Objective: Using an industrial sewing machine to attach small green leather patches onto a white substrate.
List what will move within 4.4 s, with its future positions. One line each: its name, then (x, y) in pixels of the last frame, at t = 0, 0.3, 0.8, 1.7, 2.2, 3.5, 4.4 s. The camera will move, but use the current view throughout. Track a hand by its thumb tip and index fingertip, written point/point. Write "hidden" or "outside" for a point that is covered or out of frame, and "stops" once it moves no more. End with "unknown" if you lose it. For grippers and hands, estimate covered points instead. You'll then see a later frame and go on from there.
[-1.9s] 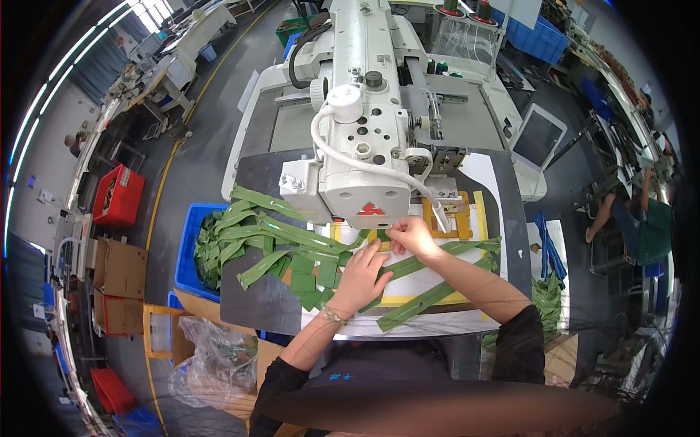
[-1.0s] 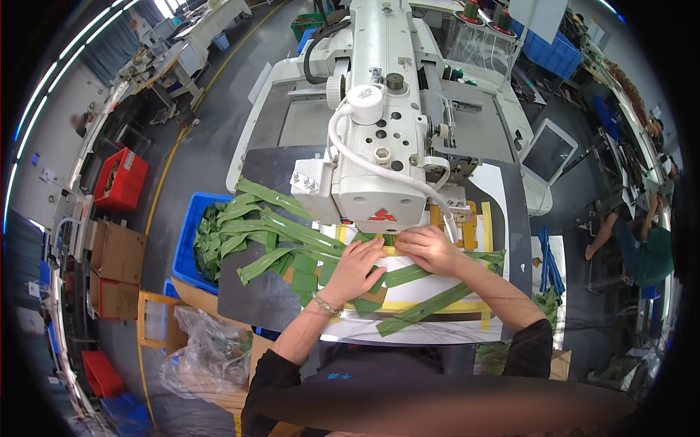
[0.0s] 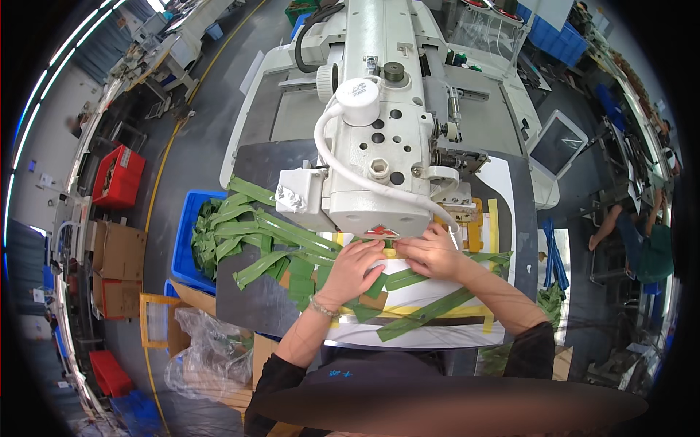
long green fabric strip: (419, 274) (419, 274) (442, 266) (439, 241) (423, 241) (415, 243) (404, 245)
left hand: (382, 267)/(381, 259) (380, 267)/(381, 258) (401, 283)/(401, 274) (389, 263)/(390, 251) (363, 246)/(365, 239) (384, 273)/(391, 265) (391, 279)/(400, 271)
right hand: (410, 262)/(396, 250) (419, 255)/(412, 240) (492, 262)/(491, 253) (508, 249)/(506, 236) (439, 248)/(428, 239) (423, 254)/(419, 243) (427, 252)/(419, 245)

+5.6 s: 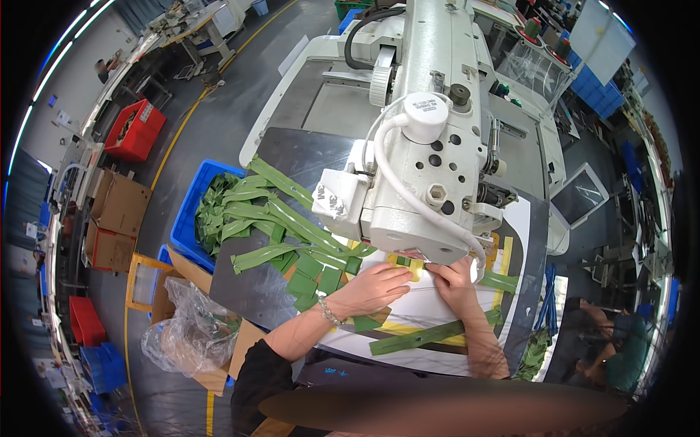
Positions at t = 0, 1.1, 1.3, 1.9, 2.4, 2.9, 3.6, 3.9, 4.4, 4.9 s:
long green fabric strip: (420, 263) (418, 263) (419, 264) (494, 280) (489, 279) (490, 280) (412, 262) stops
left hand: (397, 295)/(407, 288) (402, 296)/(408, 287) (403, 300)/(409, 288) (400, 303)/(407, 290) (398, 307)/(402, 300) (399, 305)/(399, 299) (388, 273)/(395, 259) (389, 272)/(400, 258) stops
right hand: (436, 277)/(431, 269) (436, 277)/(431, 269) (434, 276)/(430, 269) (434, 281)/(432, 273) (430, 286)/(429, 273) (430, 287)/(429, 273) (423, 283)/(422, 269) (421, 282)/(422, 269) (421, 282)/(422, 269) (412, 280)/(413, 260)

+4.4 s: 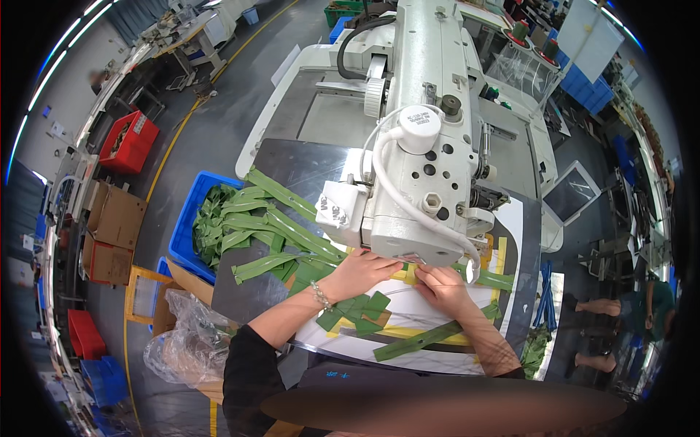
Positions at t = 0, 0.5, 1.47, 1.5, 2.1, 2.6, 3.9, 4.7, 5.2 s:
long green fabric strip: (409, 267) (409, 264) (401, 263) (401, 263) (401, 264) (401, 263) (445, 251) (401, 260) (411, 261)
left hand: (386, 276)/(401, 264) (386, 275)/(399, 263) (387, 278)/(391, 258) (387, 278)/(391, 259) (386, 275)/(396, 259) (386, 274)/(397, 257) (384, 257)/(384, 234) (382, 273)/(373, 240) (381, 274)/(370, 240)
right hand: (419, 286)/(419, 273) (410, 283)/(410, 265) (406, 280)/(408, 262) (405, 280)/(408, 262) (406, 278)/(408, 265) (405, 278)/(407, 264) (416, 270)/(417, 258) (413, 284)/(418, 273) (420, 242)/(439, 218)

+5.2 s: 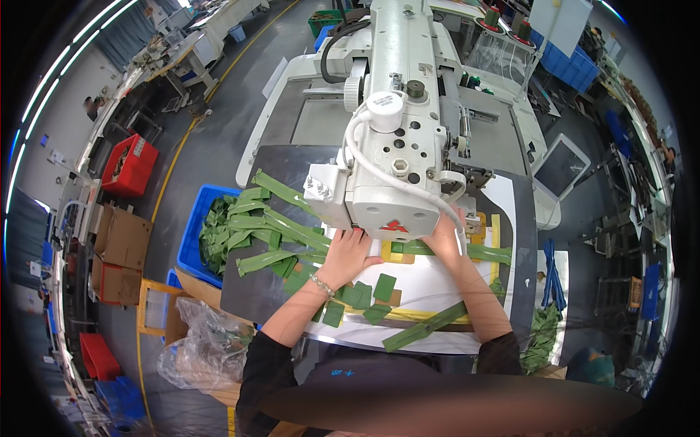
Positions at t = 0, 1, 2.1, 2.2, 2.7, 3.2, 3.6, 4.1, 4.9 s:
long green fabric strip: (409, 248) (411, 261) (346, 281) (320, 282) (297, 230) hidden hidden hidden hidden
pile of green square patches: (354, 297) (354, 297) (354, 297) (354, 297) (354, 297) (344, 291) (343, 294) (348, 292) (339, 292)
left hand: (381, 263)/(368, 232) (384, 263)/(384, 252) (369, 248)/(359, 251) (333, 233)/(335, 238) (255, 227)/(244, 215) (339, 307)/(320, 273) (314, 285)/(289, 262) (345, 307)/(327, 276) (288, 255)/(286, 216)
right hand: (416, 228)/(431, 203) (427, 280)/(435, 291) (355, 354)/(346, 325) (353, 355)/(344, 326) (372, 346)/(367, 331) (371, 333)/(367, 306) (386, 320)/(384, 302) (386, 306)/(383, 281) (370, 308)/(366, 293)

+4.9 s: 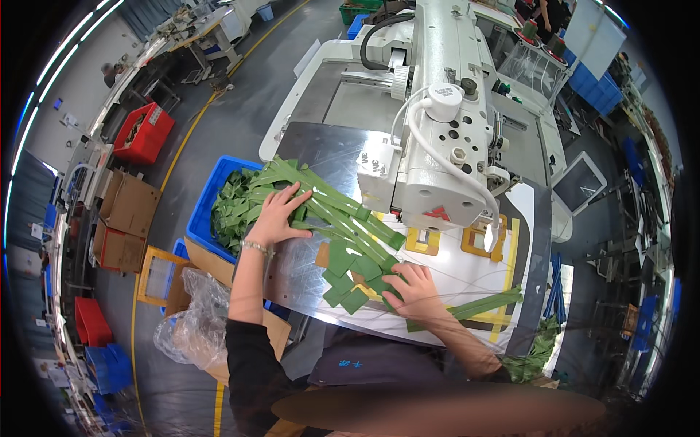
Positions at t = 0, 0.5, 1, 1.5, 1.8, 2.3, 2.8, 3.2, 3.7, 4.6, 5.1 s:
long green fabric strip: (466, 310) (466, 310) (466, 310) (466, 310) (466, 310) (466, 310) (468, 298) (474, 296) (501, 291) stops
small green leather patch: hidden hidden hidden hidden hidden hidden hidden (373, 260) (413, 312) (417, 295) (423, 274)
large bunch of green fabric strips: (308, 208) (272, 195) (226, 200) (245, 200) stops
small bunch of green fabric strips: (317, 184) (317, 184) (317, 184) (317, 184) (302, 179) (302, 186) stops
pile of green square patches: (359, 275) (359, 275) (359, 275) (359, 275) (359, 275) (359, 275) (378, 273) (387, 274) (407, 260) stops
left hand: (309, 234)/(311, 194) (249, 196)/(249, 181) (200, 199)/(195, 191) (304, 179)/(307, 155) (324, 192)/(325, 183) (342, 301)/(338, 242) (362, 295)/(363, 253) (369, 266)/(384, 251) (405, 330)/(409, 323) (416, 308)/(416, 301) (420, 279)/(414, 276)
right hand: (388, 295)/(387, 279) (397, 297)/(399, 283) (401, 299)/(402, 286) (401, 300)/(402, 283) (405, 301)/(405, 281) (419, 335)/(423, 302) (419, 313)/(428, 287) (419, 310)/(428, 285) (418, 314)/(411, 316) (421, 300)/(420, 297) (429, 290)/(429, 274)

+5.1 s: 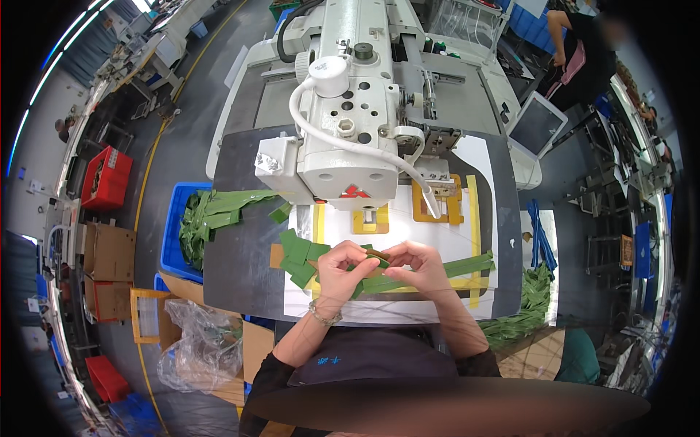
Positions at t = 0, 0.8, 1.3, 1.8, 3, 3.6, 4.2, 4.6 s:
small green leather patch: (376, 257) (380, 258) (382, 256) (383, 257) (370, 249) (371, 218) stops
left hand: (375, 263)/(367, 261) (381, 264)/(369, 263) (380, 262)/(369, 263) (380, 262)/(369, 265) (367, 253)/(357, 255) (369, 250)/(370, 229) (377, 256)/(374, 233) (374, 253)/(373, 235)
right hand: (386, 272)/(383, 255) (385, 268)/(385, 259) (386, 265)/(388, 257) (387, 263)/(389, 260) (372, 255)/(378, 258) (371, 213)/(375, 222) stops

